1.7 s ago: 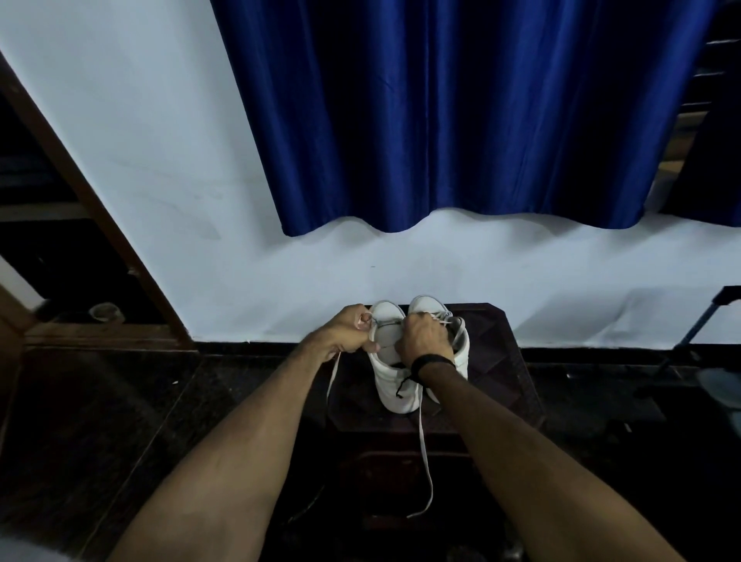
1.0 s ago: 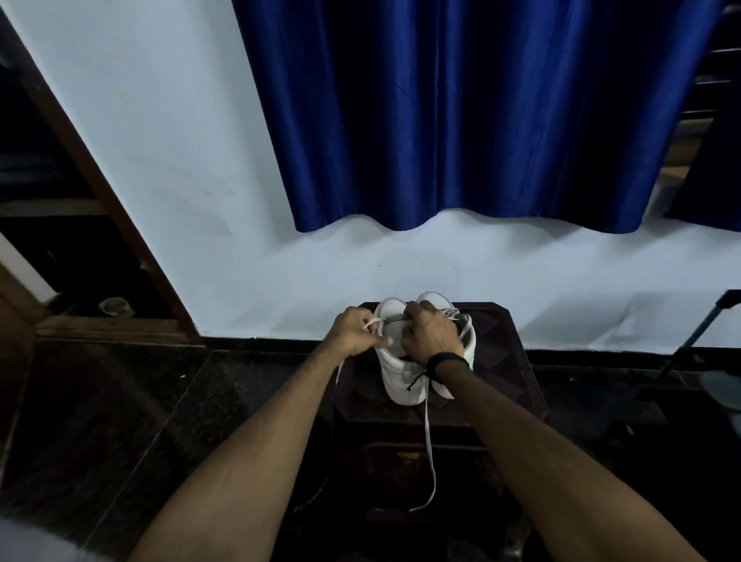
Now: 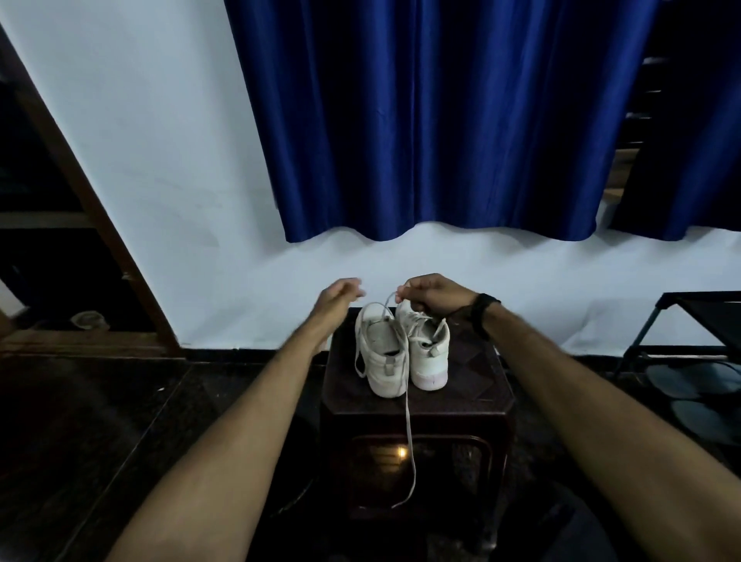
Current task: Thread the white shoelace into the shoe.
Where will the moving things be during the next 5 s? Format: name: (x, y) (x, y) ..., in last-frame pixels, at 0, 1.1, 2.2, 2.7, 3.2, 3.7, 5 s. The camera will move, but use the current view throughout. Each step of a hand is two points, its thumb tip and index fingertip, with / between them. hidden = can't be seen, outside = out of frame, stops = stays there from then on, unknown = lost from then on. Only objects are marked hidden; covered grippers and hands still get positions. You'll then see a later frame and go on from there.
white sneaker: (383, 351) (383, 351) (386, 347) (384, 348) (380, 344) (368, 357) (371, 358)
white shoelace: (387, 313) (384, 319) (390, 323) (389, 326) (386, 327) (380, 335) (386, 334)
left hand: (357, 287)/(359, 288) (375, 313)/(379, 322) (373, 314)/(375, 317) (383, 316)/(378, 322) (379, 319)/(372, 316) (375, 327)/(370, 325) (377, 326)/(374, 326)
right hand: (397, 289)/(398, 304) (389, 311)/(388, 313) (397, 313)/(407, 313) (390, 314)/(408, 313) (378, 314)/(395, 306) (377, 319)/(393, 323) (387, 319)/(396, 334)

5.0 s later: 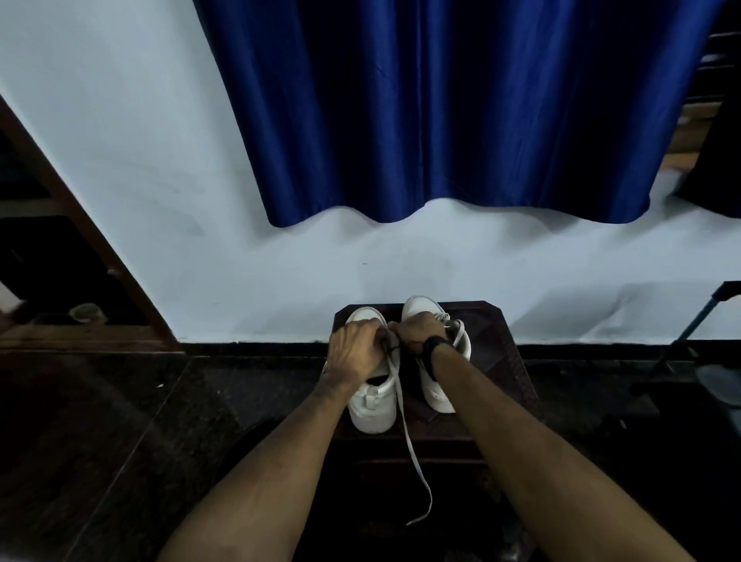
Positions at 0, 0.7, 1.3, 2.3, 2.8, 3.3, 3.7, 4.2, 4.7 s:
white shoelace: (390, 342) (394, 328) (405, 321) (395, 327) (392, 337) (369, 336) (366, 339) (389, 326) (396, 331)
left hand: (379, 333)/(377, 333) (375, 337)/(377, 336) (370, 347)/(369, 325) (355, 348)/(353, 323) (351, 341)/(351, 326) (349, 334)/(351, 335) (354, 330)/(356, 350) (356, 297)/(370, 315) (337, 317)/(335, 335)
right hand: (392, 324)/(402, 341) (452, 275)/(445, 269) (514, 231)/(508, 229) (450, 283)/(436, 289) (424, 305)/(426, 315) (387, 346)/(389, 332) (376, 351)/(386, 346) (385, 248)/(376, 253) (458, 285)/(453, 299)

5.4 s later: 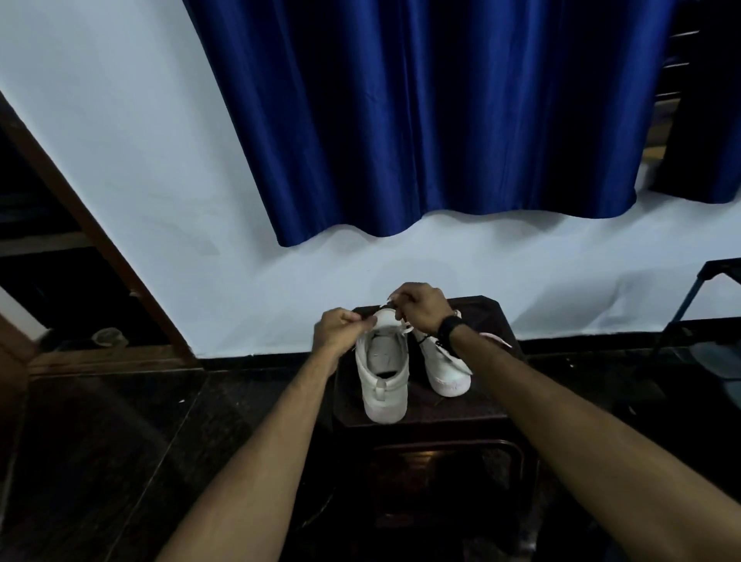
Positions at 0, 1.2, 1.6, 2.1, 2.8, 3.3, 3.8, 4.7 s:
white shoelace: (403, 324) (395, 324) (390, 327) (385, 331) (382, 327) (380, 327) (361, 335) (369, 333)
left hand: (377, 316)/(365, 322) (363, 345)/(363, 341) (362, 347)/(363, 341) (359, 339)/(362, 334) (360, 334)/(362, 337) (363, 343)/(367, 338) (327, 338)/(326, 334) (354, 343)/(359, 347)
right hand: (396, 299)/(389, 305) (380, 325)/(376, 324) (372, 334)/(370, 331) (373, 328)/(374, 329) (375, 325)/(378, 326) (374, 327)/(375, 328) (371, 339)/(379, 342) (385, 337)/(390, 339)

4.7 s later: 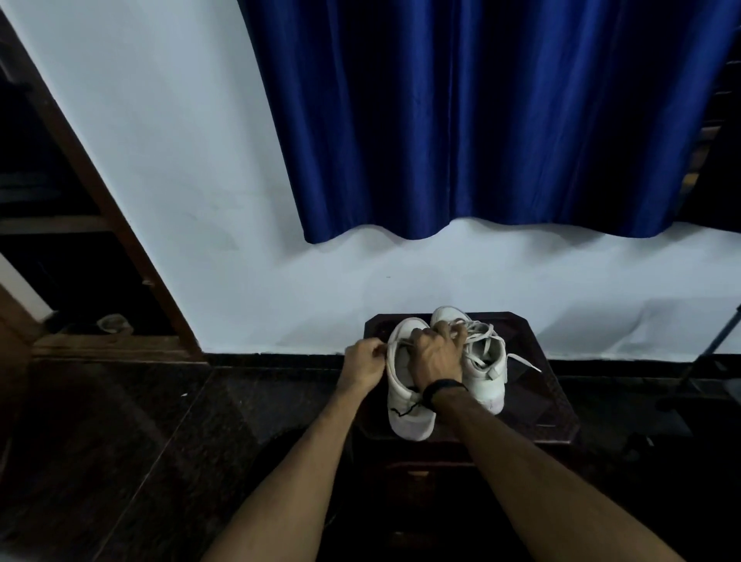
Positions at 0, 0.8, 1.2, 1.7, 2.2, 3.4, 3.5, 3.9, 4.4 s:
white shoelace: (397, 342) (397, 345) (375, 353) (403, 345) (425, 342) (416, 345) (417, 342) (404, 339) (405, 341)
left hand: (381, 352)/(385, 355) (377, 359)/(380, 365) (332, 380)/(337, 379) (396, 343)/(399, 345) (388, 343)/(390, 348) (411, 319)/(410, 325) (410, 312)/(402, 320) (384, 357)/(388, 366) (385, 352)/(389, 357)
right hand: (417, 348)/(419, 350) (416, 353)/(418, 344) (425, 358)/(422, 343) (408, 342)/(426, 323) (444, 297)/(450, 316) (418, 339)/(403, 333) (417, 328)/(409, 336) (412, 320)/(405, 325) (418, 334)/(413, 336)

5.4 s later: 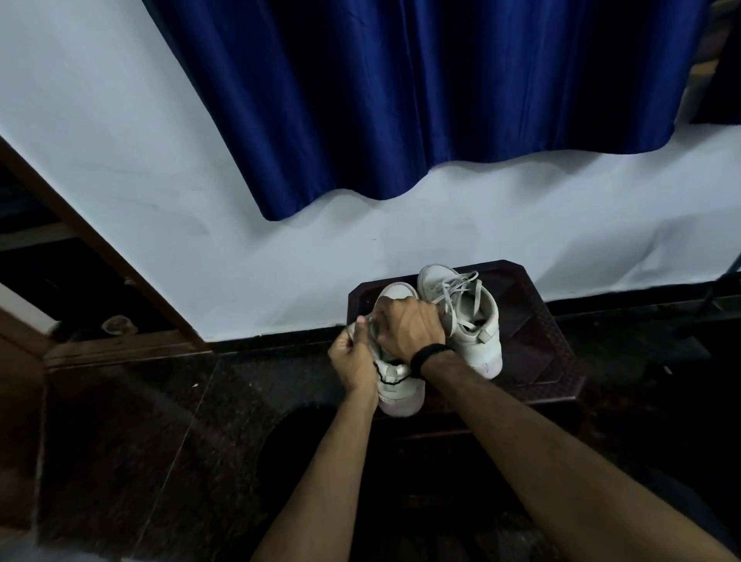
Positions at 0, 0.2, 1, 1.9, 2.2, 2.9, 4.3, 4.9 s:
white shoelace: (375, 321) (374, 318) (345, 356) (350, 355) (362, 329) (349, 344) (351, 317) (370, 311)
left hand: (361, 319)/(371, 330) (336, 311)/(367, 327) (301, 367)/(303, 375) (318, 397)/(324, 387) (363, 343)/(367, 350) (320, 362)/(320, 354) (279, 325)/(267, 325) (345, 298)/(347, 328)
right hand: (375, 312)/(382, 309) (379, 313)/(384, 310) (382, 324)/(389, 317) (386, 323)/(392, 317) (387, 324)/(393, 318) (384, 311)/(396, 317) (392, 271)/(397, 296) (420, 286)/(421, 298)

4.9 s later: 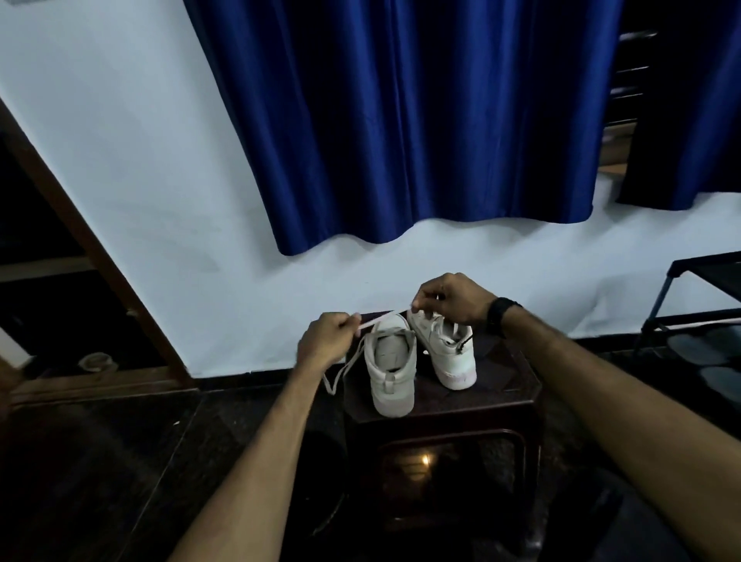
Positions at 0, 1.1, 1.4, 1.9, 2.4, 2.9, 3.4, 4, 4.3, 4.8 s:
white sneaker: (391, 365) (386, 382) stops
white shoelace: (376, 321) (389, 340) (384, 339) (389, 340) (390, 339) (388, 338) (409, 332) (446, 301) (410, 340) (416, 309)
left hand: (356, 312)/(356, 335) (378, 347)/(388, 343) (374, 347)/(383, 346) (382, 349)/(387, 352) (384, 350)/(386, 350) (381, 346)/(384, 347) (387, 347)/(384, 347) stops
right hand: (415, 301)/(415, 311) (402, 346)/(397, 344) (399, 347)/(397, 353) (403, 352)/(398, 356) (402, 345)/(396, 352) (391, 347)/(389, 349) (454, 285)/(446, 291) (483, 270)/(486, 275) (421, 340)/(406, 326) (439, 288)/(429, 292)

